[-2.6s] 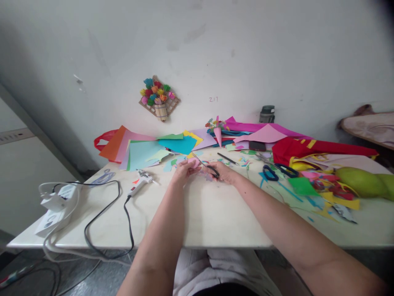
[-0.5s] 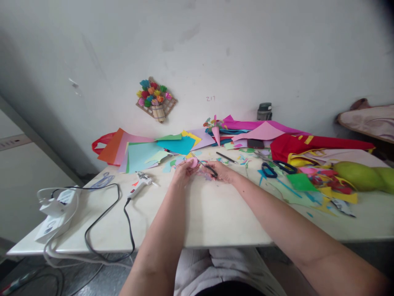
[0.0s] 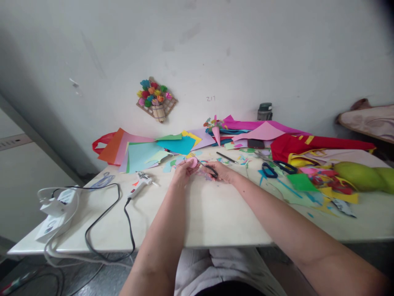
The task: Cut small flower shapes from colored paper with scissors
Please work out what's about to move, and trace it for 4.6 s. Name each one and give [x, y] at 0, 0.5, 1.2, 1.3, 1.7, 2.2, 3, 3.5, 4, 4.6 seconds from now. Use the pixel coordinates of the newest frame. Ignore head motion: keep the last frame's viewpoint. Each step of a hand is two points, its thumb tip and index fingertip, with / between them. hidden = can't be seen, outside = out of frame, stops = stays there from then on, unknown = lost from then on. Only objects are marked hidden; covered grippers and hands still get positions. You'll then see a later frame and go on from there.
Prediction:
black-handled scissors: [207, 167] [208, 167] [208, 167] [208, 167] [208, 168] [208, 168] [207, 168] [207, 168] [212, 163] [216, 158]
small pink paper cutout: [193, 163] [193, 163] [193, 163] [193, 163] [192, 164] [191, 163] [191, 164] [191, 163] [186, 161] [201, 164]
right hand: [200, 169]/[205, 172] [200, 168]/[206, 172] [200, 170]/[205, 173] [200, 169]/[205, 173] [202, 168]/[206, 172] [202, 168]/[206, 172] [202, 167]/[208, 173] [203, 169]/[205, 172] [206, 165]/[210, 169] [208, 164]/[211, 158]

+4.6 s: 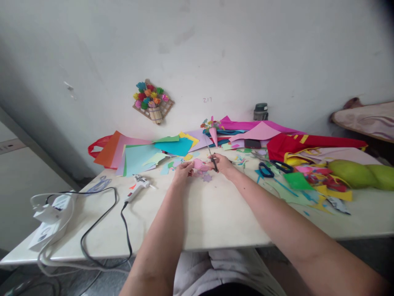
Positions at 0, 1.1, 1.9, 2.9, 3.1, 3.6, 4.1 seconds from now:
small yellow paper cutout: hidden [182, 167] [183, 168] [194, 161] [199, 162] stops
left hand: [196, 161]/[195, 166] [172, 163]/[171, 161] [183, 169]/[181, 168] [192, 162]/[188, 163] [198, 164]/[193, 164] [197, 164]/[194, 160] [199, 166]/[196, 161]

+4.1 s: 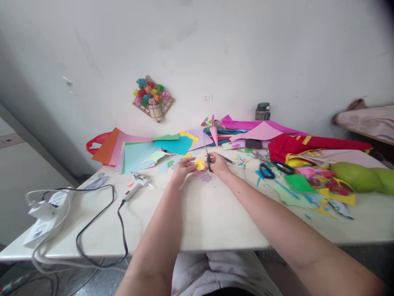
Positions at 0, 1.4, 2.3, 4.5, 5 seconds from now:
black-handled scissors: [208, 157] [211, 156] [215, 154] stops
small yellow paper cutout: [199, 164] [198, 163] [207, 162] [207, 166] [207, 166]
left hand: [198, 165]/[196, 160] [197, 163]/[194, 159] [178, 162]/[177, 158] [159, 164]/[158, 160] [174, 168]/[173, 165]
right hand: [202, 164]/[206, 157] [205, 160]/[209, 154] [213, 160]/[212, 155] stops

